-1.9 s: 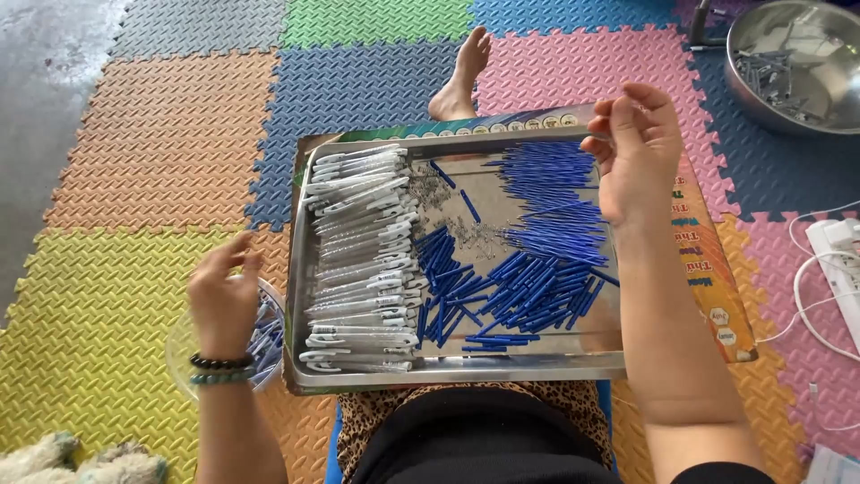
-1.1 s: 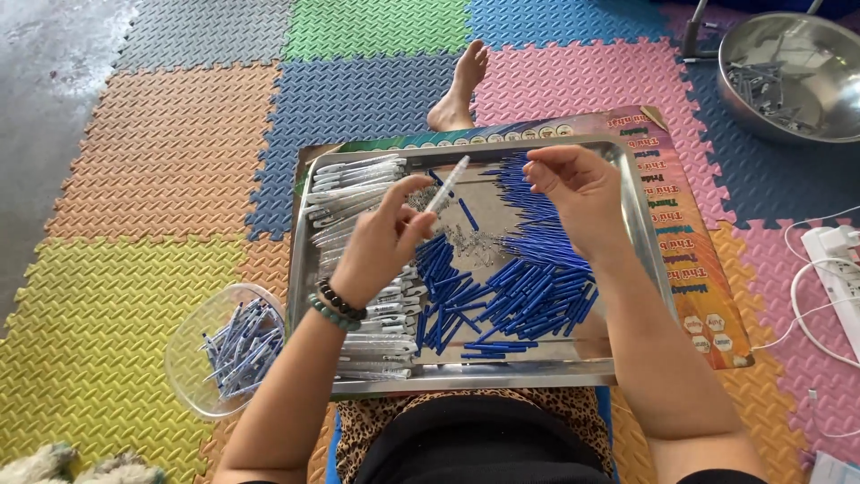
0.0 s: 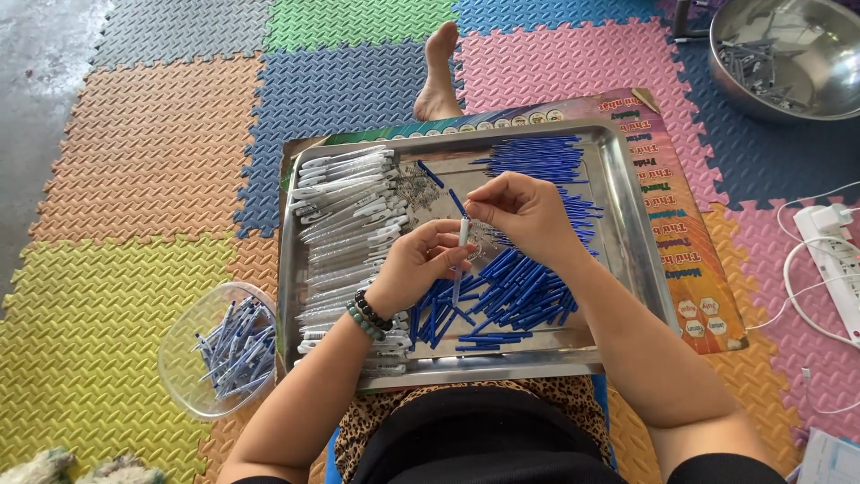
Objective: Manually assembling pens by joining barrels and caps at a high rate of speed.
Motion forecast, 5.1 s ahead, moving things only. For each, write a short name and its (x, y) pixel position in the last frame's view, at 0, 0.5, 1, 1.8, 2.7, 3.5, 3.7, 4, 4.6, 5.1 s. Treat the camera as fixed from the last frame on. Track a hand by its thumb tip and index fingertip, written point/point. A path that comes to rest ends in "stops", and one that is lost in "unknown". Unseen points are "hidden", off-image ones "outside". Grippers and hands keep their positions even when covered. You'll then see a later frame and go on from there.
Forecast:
white pen barrel: (460, 258) (455, 254) (442, 242) (395, 220) (390, 216) (400, 223) (411, 227) (428, 243) (440, 249) (457, 260)
thin blue ink refill: hidden hidden hidden hidden hidden hidden hidden hidden (507, 184) (490, 177)
pile of short blue pen plungers: (504, 293) (504, 293) (504, 293) (472, 241) (469, 238) (488, 237) stops
pile of thin blue ink refills: (540, 188) (540, 188) (538, 183) (544, 168) stops
left hand: (462, 252)/(464, 224) (456, 241)/(459, 212) (439, 228)/(438, 199) (383, 201)/(382, 174) (375, 199)/(376, 174) (388, 202)/(389, 178) (404, 208)/(405, 185) (425, 222)/(424, 197) (438, 236)/(438, 201) (459, 251)/(463, 217)
right hand: (470, 211)/(473, 199) (507, 224)/(495, 197) (549, 228)/(551, 210) (441, 268)/(434, 257) (489, 237)/(486, 223) (541, 185)/(546, 178) (541, 201)/(551, 201) (543, 169)/(552, 159) (487, 186)/(485, 177) (483, 190)/(475, 175)

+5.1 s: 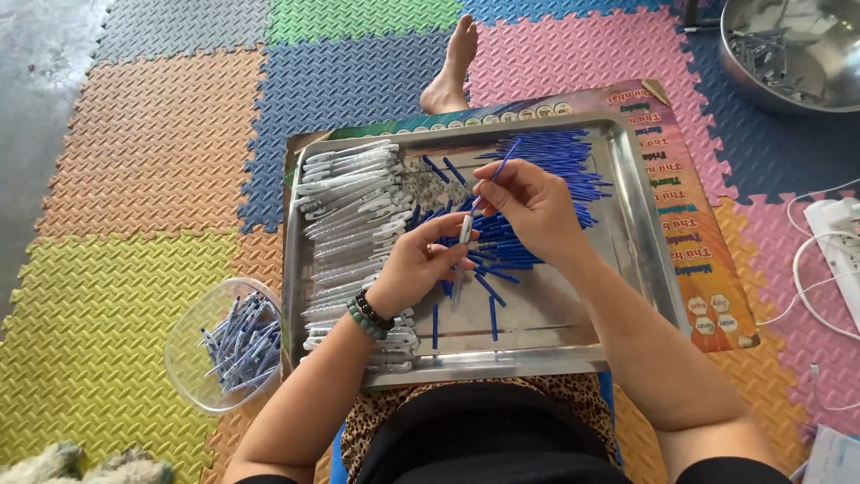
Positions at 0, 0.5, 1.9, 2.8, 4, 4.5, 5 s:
white pen barrel: (461, 258) (458, 256) (460, 268) (456, 260) (455, 264) (456, 266) (222, 194)
short blue pen plunger: hidden hidden (481, 214) (474, 205) (470, 210) (472, 211) (205, 171)
left hand: (463, 249)/(466, 214) (460, 245)/(464, 211) (466, 256)/(470, 217) (460, 239)/(467, 215) (457, 238)/(466, 220) (457, 240)/(469, 222) (236, 209)/(199, 167)
right hand: (487, 188)/(479, 172) (498, 168)/(499, 124) (494, 208)/(484, 203) (482, 194)/(479, 192) (474, 206)/(472, 209) (476, 210)/(474, 210) (482, 193)/(478, 185)

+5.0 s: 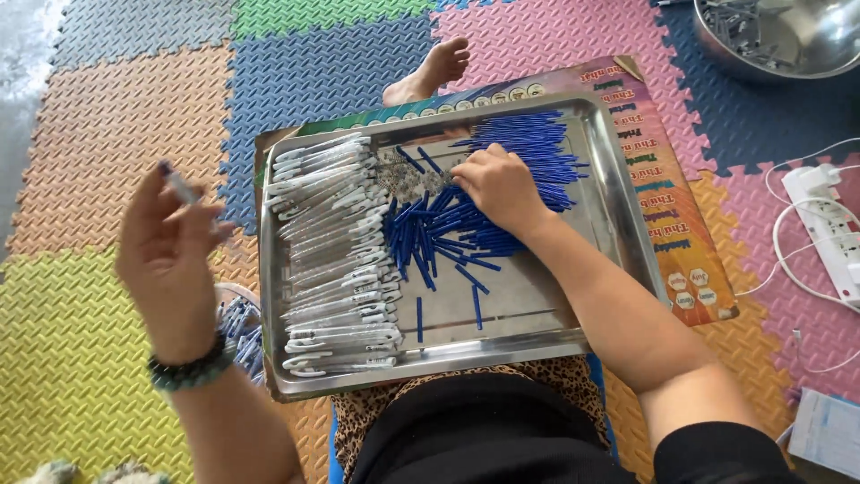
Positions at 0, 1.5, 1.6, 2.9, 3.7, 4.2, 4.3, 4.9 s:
white pen barrel: hidden (377, 193) (397, 193) (434, 250) (434, 248) (436, 254) (434, 256) (423, 241)
left hand: (202, 207)/(158, 166) (378, 201)/(384, 175) (398, 203)/(405, 170) (445, 236)/(448, 206) (444, 236)/(444, 208) (444, 233)/(444, 206) (439, 236)/(441, 209) (422, 217)/(417, 183)
right hand: (458, 178)/(454, 170) (467, 162)/(458, 153) (466, 160)/(457, 152) (452, 208)/(455, 195) (454, 208)/(453, 204) (453, 205)/(451, 203) (456, 210)/(448, 209) (529, 172)/(529, 169)

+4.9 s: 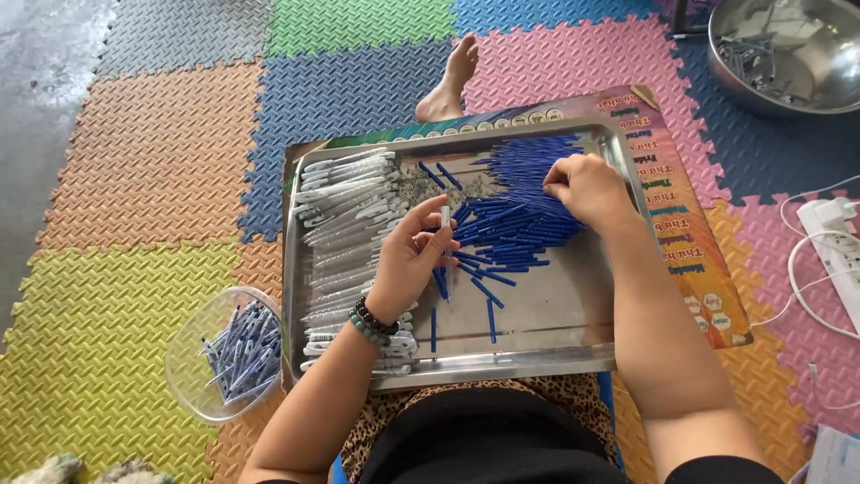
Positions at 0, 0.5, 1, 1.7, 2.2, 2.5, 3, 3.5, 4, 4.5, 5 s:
white pen barrel: (446, 253) (446, 259) (448, 260) (459, 274) (447, 258) (444, 251) (453, 262) (454, 267) (464, 272) stops
thin blue ink refill: hidden hidden (490, 192) (480, 222) hidden hidden hidden hidden hidden hidden hidden
short blue pen plunger: hidden hidden hidden hidden hidden (506, 192) (475, 204) (478, 208) (481, 212) (480, 218) (480, 208)
left hand: (447, 229)/(443, 197) (446, 231)/(446, 203) (448, 230)/(449, 201) (469, 254)/(477, 224) (445, 228)/(443, 191) (439, 221)/(436, 191) (458, 239)/(458, 203) (461, 243)/(462, 211) (471, 250)/(477, 221) (471, 254)/(477, 230) (467, 245)/(468, 226)
right hand: (551, 191)/(551, 188) (549, 196)/(549, 193) (507, 180)/(506, 178) (490, 196)/(477, 188) (507, 213)/(505, 206) (511, 193)/(502, 191) (492, 199)/(486, 192) (490, 199)/(491, 198) (486, 197)/(484, 185) (485, 201)/(487, 194) (477, 217)/(480, 194)

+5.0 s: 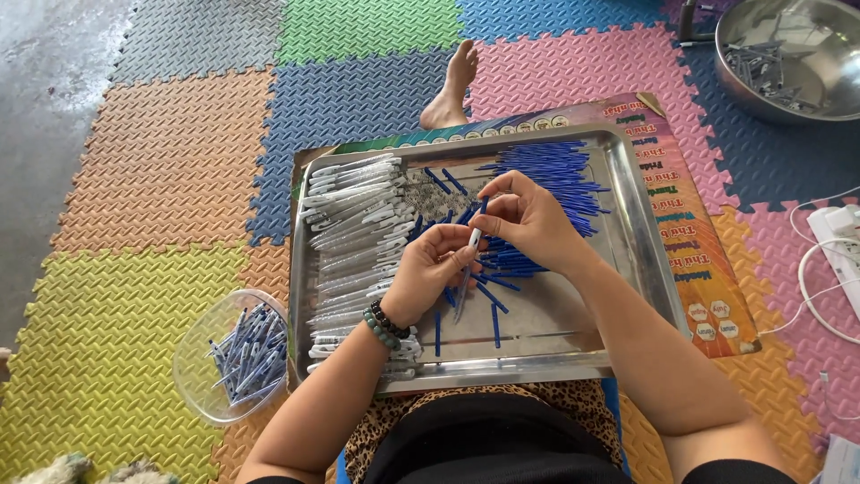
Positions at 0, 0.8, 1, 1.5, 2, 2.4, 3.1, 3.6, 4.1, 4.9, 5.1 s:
white pen barrel: (466, 274) (470, 258) (470, 255) (466, 255) (460, 247) (426, 218) hidden hidden hidden hidden hidden
white pen barrel: hidden hidden hidden hidden hidden hidden hidden hidden (403, 232) (470, 249) (470, 251)
short blue pen plunger: (482, 211) (490, 206) (488, 207) (482, 206) (470, 197) (412, 168) hidden hidden hidden hidden hidden
left hand: (470, 247)/(471, 229) (472, 267)/(479, 242) (471, 267)/(478, 242) (469, 262)/(475, 241) (463, 250)/(469, 230) (427, 221)/(419, 190) (320, 221)/(279, 169) (305, 260)/(304, 247) (396, 244)/(399, 231) (470, 249)/(476, 214) (470, 248)/(475, 214)
right hand: (479, 220)/(482, 197) (497, 193)/(497, 183) (495, 195)/(496, 190) (488, 202)/(483, 206) (495, 188)/(490, 186) (475, 200)/(480, 198) (516, 178)/(510, 183) (501, 195)/(499, 191) (510, 181)/(514, 172) (496, 194)/(494, 186) (496, 195)/(494, 188)

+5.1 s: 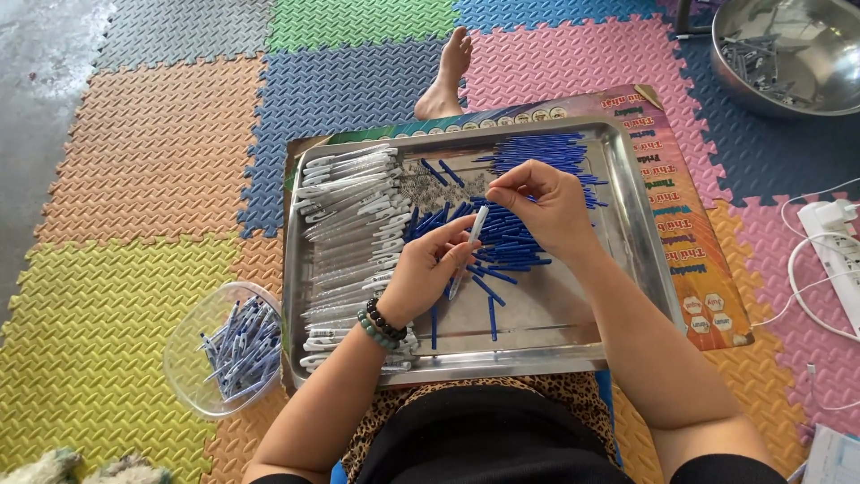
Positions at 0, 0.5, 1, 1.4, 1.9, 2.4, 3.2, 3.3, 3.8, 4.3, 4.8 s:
white pen barrel: (468, 250) (465, 255) (452, 251) (459, 255) (454, 264) (444, 238) (434, 238) (447, 248) (454, 257) (464, 264) (470, 264)
left hand: (468, 248)/(473, 213) (467, 251)/(471, 217) (448, 245)/(444, 198) (460, 248)/(459, 203) (457, 256)/(462, 211) (439, 235)/(433, 178) (431, 228)/(422, 178) (443, 238)/(438, 188) (454, 249)/(456, 200) (465, 260)/(468, 210) (471, 264)/(476, 217)
right hand: (494, 194)/(492, 187) (485, 209)/(483, 205) (544, 208)/(547, 205) (510, 183)/(504, 182) (511, 182)/(498, 183) (474, 227)/(472, 216) (483, 213)/(481, 204) (484, 204)/(480, 193) (495, 195)/(485, 196) (498, 185)/(491, 178) (487, 191)/(487, 181)

